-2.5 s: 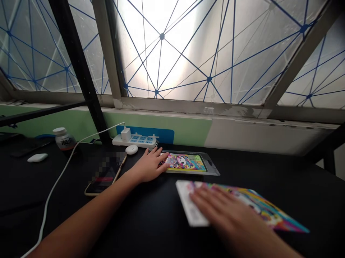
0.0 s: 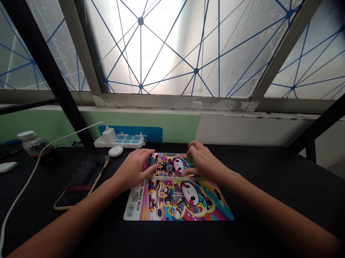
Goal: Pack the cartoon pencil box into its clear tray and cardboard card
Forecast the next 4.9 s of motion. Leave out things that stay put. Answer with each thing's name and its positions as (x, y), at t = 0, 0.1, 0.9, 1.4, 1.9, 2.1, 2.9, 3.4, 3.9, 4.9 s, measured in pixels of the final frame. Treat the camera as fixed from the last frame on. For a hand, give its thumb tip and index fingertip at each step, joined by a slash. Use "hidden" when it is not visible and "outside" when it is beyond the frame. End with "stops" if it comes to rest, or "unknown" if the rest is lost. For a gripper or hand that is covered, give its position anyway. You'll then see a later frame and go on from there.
cartoon pencil box: (170, 166) (171, 165) (174, 214) (180, 216) (175, 210) (173, 214) (182, 208) (184, 214) (187, 208) (178, 199)
left hand: (158, 165)/(156, 151) (157, 166)/(156, 150) (139, 224)/(150, 204) (145, 229)/(141, 188) (143, 228)/(138, 186) (142, 228)/(140, 188) (144, 233)/(140, 188) (143, 224)/(140, 191) (145, 223)/(146, 198) (140, 217)/(136, 179)
right hand: (182, 174)/(187, 158) (183, 173)/(187, 158) (219, 228)/(207, 222) (214, 232)/(205, 202) (201, 231)/(194, 192) (196, 234)/(190, 194) (199, 170)/(198, 165) (217, 229)/(211, 193) (213, 207)/(211, 190) (172, 185)/(177, 184)

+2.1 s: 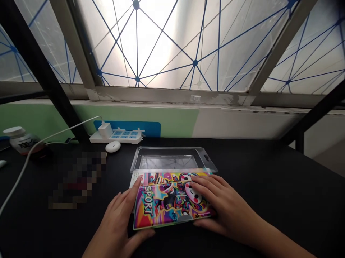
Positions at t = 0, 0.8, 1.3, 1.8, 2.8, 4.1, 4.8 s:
cartoon pencil box: (174, 205) (183, 200) (185, 205) (187, 199) (179, 191) (181, 195) (176, 142)
left hand: (143, 219)/(141, 182) (146, 225)/(141, 182) (145, 216)/(141, 185) (147, 215)/(147, 191) (141, 209)/(136, 173) (129, 203)/(138, 182) (153, 151)/(144, 130)
right hand: (196, 222)/(189, 186) (198, 163)/(197, 158) (216, 217)/(211, 184) (212, 197)/(210, 181) (172, 178)/(176, 177) (222, 198)/(213, 180) (204, 156)/(204, 135)

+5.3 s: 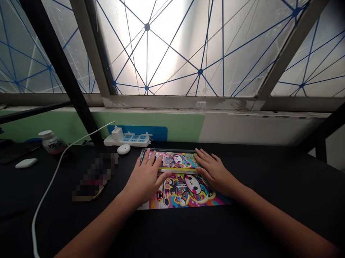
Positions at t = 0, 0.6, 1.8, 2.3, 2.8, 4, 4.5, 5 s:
cartoon pencil box: (176, 161) (175, 158) (160, 167) (164, 172) hidden (185, 175) hidden hidden
printed cardboard card: (181, 191) (181, 195) (223, 177) (228, 178) (245, 176) (232, 179) (190, 176) (179, 170)
clear plastic tray: (177, 162) (176, 159) (161, 168) (166, 172) hidden (187, 175) (153, 184) (167, 170)
left hand: (169, 171)/(162, 154) (182, 158)/(176, 148) (172, 168)/(171, 155) (177, 173)/(176, 158) unknown
right hand: (197, 166)/(192, 155) (185, 221)/(173, 181) (214, 162)/(221, 170) (209, 163)/(212, 168) (219, 161)/(224, 165) (218, 169)/(218, 166) (180, 168)/(180, 159) (195, 162)/(196, 157)

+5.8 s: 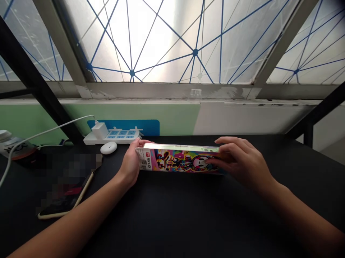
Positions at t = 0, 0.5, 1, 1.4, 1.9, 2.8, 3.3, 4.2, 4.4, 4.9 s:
cartoon pencil box: (182, 148) (178, 170) (184, 167) (186, 164) (179, 166) (167, 171) (164, 165) (169, 159) stops
printed cardboard card: (183, 161) (180, 187) (184, 148) (186, 151) (180, 167) (219, 168) (237, 176) (180, 198) (178, 197) (175, 183)
clear plastic tray: (182, 148) (178, 170) (185, 167) (188, 165) (180, 166) (167, 169) (167, 165) (175, 158) (175, 159) (171, 154)
left hand: (140, 136)/(151, 143) (167, 184)/(169, 160) (165, 176)/(179, 156) (179, 180)/(183, 151) (180, 187)/(179, 166) (183, 191)/(172, 155) (169, 173)/(164, 150) (166, 163)/(161, 148) stops
right hand: (209, 158)/(220, 155) (206, 184)/(190, 167) (203, 169)/(200, 145) (204, 172)/(205, 153) (187, 191)/(175, 165) (206, 189)/(198, 166) (209, 179)/(195, 166) (134, 243)/(133, 198) (137, 226)/(129, 197) (183, 159)/(183, 151)

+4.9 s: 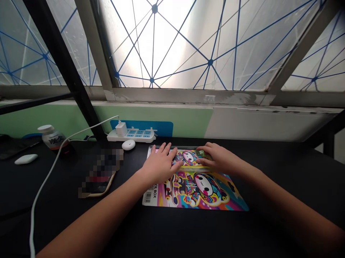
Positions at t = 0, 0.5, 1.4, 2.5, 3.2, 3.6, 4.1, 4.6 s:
cartoon pencil box: (184, 158) (183, 158) (195, 207) (201, 197) (193, 198) (192, 196) (201, 195) (202, 201)
clear plastic tray: (185, 154) (187, 161) (185, 158) stops
left hand: (184, 162)/(178, 149) (183, 161)/(177, 146) (169, 226)/(161, 184) (165, 204)/(153, 177) (163, 210)/(155, 175) (162, 213)/(155, 175) (161, 208)/(161, 177) (160, 202)/(161, 178)
right hand: (197, 159)/(196, 152) (195, 161)/(197, 151) (226, 227)/(222, 199) (257, 221)/(234, 183) (217, 187)/(212, 178) (193, 182)/(189, 179) (209, 191)/(204, 185) (245, 243)/(241, 195)

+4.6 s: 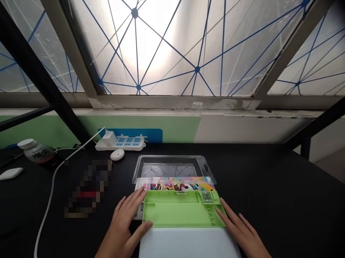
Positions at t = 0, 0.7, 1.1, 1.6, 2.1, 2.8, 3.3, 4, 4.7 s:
cartoon pencil box: (183, 214) (180, 202) (178, 189) (169, 166) (171, 168) (155, 165) (156, 166) (159, 177) (159, 177)
printed cardboard card: (175, 186) (175, 186) (175, 186) (175, 186) (176, 198) (198, 208) (195, 219) (221, 185) (235, 184)
clear plastic tray: (173, 168) (173, 168) (173, 168) (173, 168) (173, 169) (158, 166) (158, 168) (159, 180) (160, 180)
left hand: (145, 216)/(147, 192) (133, 216)/(138, 185) (142, 203)/(137, 176) (150, 176)/(146, 161) (167, 170)/(165, 154) (160, 165)/(158, 154) (160, 167)/(159, 155) (170, 177)/(169, 167) (170, 178)/(170, 168)
right hand: (220, 249)/(219, 206) (218, 214)/(215, 194) (215, 204)/(214, 180) (194, 174)/(188, 163) (184, 206)/(177, 195) (204, 193)/(202, 184) (194, 185)/(204, 182) (202, 169)/(203, 167) (211, 167)/(215, 168)

